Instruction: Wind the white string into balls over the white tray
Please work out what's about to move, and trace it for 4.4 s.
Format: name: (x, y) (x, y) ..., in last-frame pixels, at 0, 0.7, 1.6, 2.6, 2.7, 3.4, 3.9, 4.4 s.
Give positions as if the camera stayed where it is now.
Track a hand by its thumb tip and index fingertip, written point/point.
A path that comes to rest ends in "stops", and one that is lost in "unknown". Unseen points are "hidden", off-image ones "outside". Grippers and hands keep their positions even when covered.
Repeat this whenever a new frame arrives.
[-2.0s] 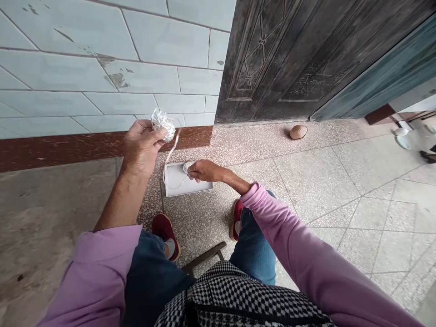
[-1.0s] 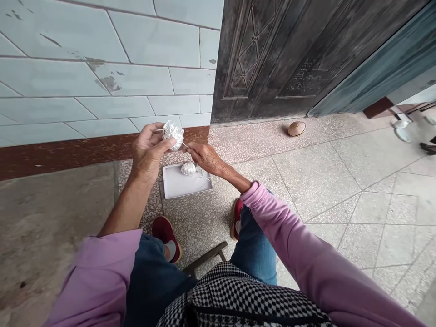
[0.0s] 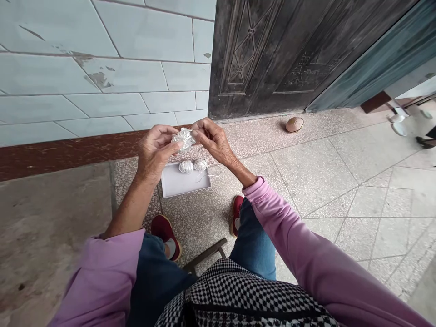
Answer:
large white string bundle: (184, 139) (176, 131) (180, 130) (174, 137) (178, 137) (179, 142) (191, 156) (187, 162)
left hand: (185, 144)/(175, 135) (179, 133)/(161, 133) (181, 134)/(167, 134) (172, 141)/(157, 134) (176, 141)/(162, 135) (179, 148)/(166, 129) (190, 164)/(184, 137) (182, 167)/(182, 143)
right hand: (185, 130)/(191, 135) (186, 130)/(195, 137) (182, 126)/(189, 134) (190, 128)/(193, 128) (178, 138)/(183, 134) (175, 137)/(193, 141) (180, 126)/(199, 136) (170, 140)/(184, 148)

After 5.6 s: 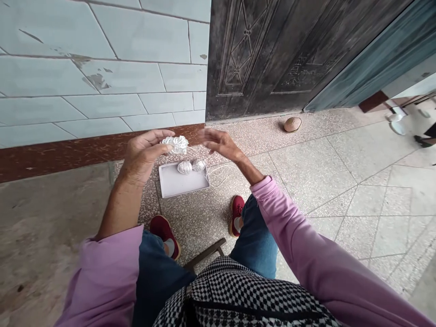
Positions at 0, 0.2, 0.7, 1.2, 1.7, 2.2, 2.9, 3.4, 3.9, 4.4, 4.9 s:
large white string bundle: (176, 144) (179, 146) (173, 142) (189, 150) (184, 152) (196, 159) (181, 145) (181, 144) (188, 150) (174, 139) (192, 152)
left hand: (175, 148)/(172, 136) (181, 150)/(178, 139) (176, 146)/(167, 141) (190, 154)/(184, 148) (191, 160)/(185, 149) (198, 165)/(192, 154) (185, 147)/(180, 137) (191, 150)/(180, 141) (191, 153)/(186, 143) (178, 141)/(168, 131) (195, 156)/(191, 149)
right hand: (198, 144)/(197, 138) (171, 154)/(178, 148) (177, 153)/(185, 157) (183, 139)/(197, 151) (185, 149)/(192, 157) (182, 142)/(202, 151) (175, 138)/(193, 152) (182, 150)/(193, 157) (183, 133)/(200, 145) (173, 153)/(189, 163) (187, 136)/(199, 146)

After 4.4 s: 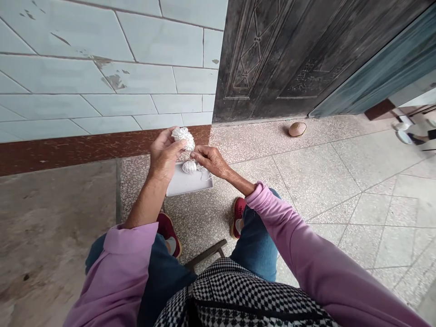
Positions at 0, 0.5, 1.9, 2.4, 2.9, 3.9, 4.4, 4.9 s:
large white string bundle: (183, 139) (200, 153) (195, 148) (193, 147) (185, 144) (198, 152) (195, 144) (189, 149)
left hand: (187, 140)/(178, 131) (202, 156)/(198, 149) (200, 148)/(194, 144) (198, 145)/(191, 143) (188, 144)/(175, 138) (198, 152)/(189, 145) (196, 151)/(191, 137) (195, 153)/(189, 145)
right hand: (181, 152)/(196, 162) (195, 137)/(206, 147) (192, 142)/(210, 149) (195, 139)/(208, 146) (180, 154)/(191, 164) (190, 138)/(211, 147) (194, 141)/(204, 150) (187, 144)/(199, 154)

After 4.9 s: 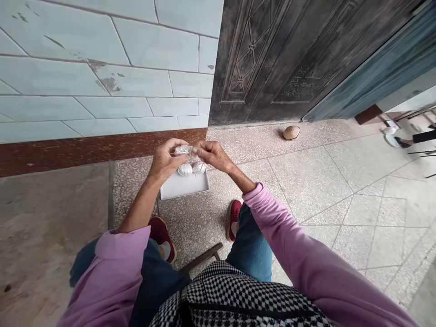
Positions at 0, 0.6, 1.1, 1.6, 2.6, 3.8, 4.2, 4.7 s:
large white string bundle: (184, 151) (193, 149) (192, 151) (187, 144) (191, 151) (193, 147) (192, 147) (184, 141)
left hand: (190, 155)/(184, 146) (195, 147)/(189, 142) (196, 149)/(189, 144) (190, 145)/(185, 142) (197, 153)/(188, 146) (198, 151)/(193, 143) (194, 155)/(193, 146) (192, 149)/(177, 137)
right hand: (182, 145)/(194, 156) (190, 137)/(204, 147) (196, 140)/(204, 146) (191, 140)/(199, 150) (192, 140)/(202, 150) (191, 144)/(209, 152) (189, 142)/(202, 152) (180, 165)/(186, 173)

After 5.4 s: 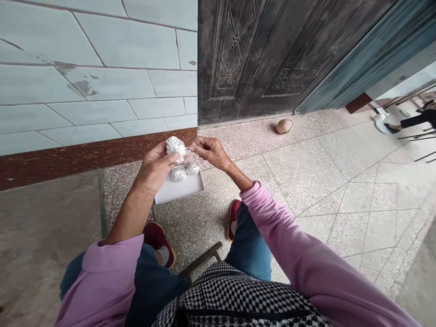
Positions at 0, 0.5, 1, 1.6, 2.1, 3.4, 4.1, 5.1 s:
large white string bundle: (176, 148) (170, 148) (181, 155) (191, 155) (172, 149) (176, 156) (164, 150) (195, 156)
left hand: (183, 154)/(178, 145) (178, 151)/(165, 143) (188, 157)/(180, 153) (194, 161)/(190, 149) (180, 156)/(163, 147) (181, 160)/(175, 152) (171, 151)/(160, 144) (197, 164)/(195, 152)
right hand: (178, 145)/(193, 154) (174, 169)/(181, 175) (174, 155)/(197, 159) (187, 138)/(203, 152) (170, 174)/(182, 179) (180, 144)/(192, 156) (171, 173)/(177, 178) (187, 136)/(202, 146)

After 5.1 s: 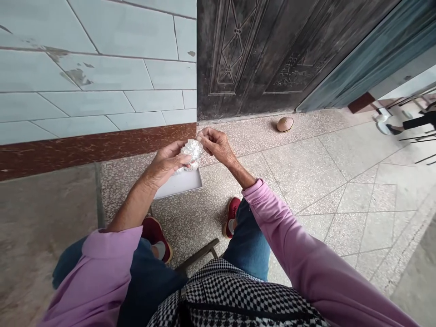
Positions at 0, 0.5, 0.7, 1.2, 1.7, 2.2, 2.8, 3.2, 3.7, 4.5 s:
large white string bundle: (192, 151) (181, 154) (181, 157) (161, 138) (164, 143) (167, 147) (180, 147) (173, 148) (183, 152) (178, 149)
left hand: (194, 159)/(193, 146) (180, 154)/(180, 149) (185, 158)/(182, 151) (165, 142)/(160, 138) unknown
right hand: (184, 130)/(200, 141) (176, 131)/(190, 139) (184, 122)/(197, 132) (163, 152)/(176, 162) (182, 136)/(193, 148) (172, 162)/(182, 171) (179, 142)/(191, 154) (166, 161)/(181, 170) (180, 136)/(197, 148) (175, 137)/(191, 152)

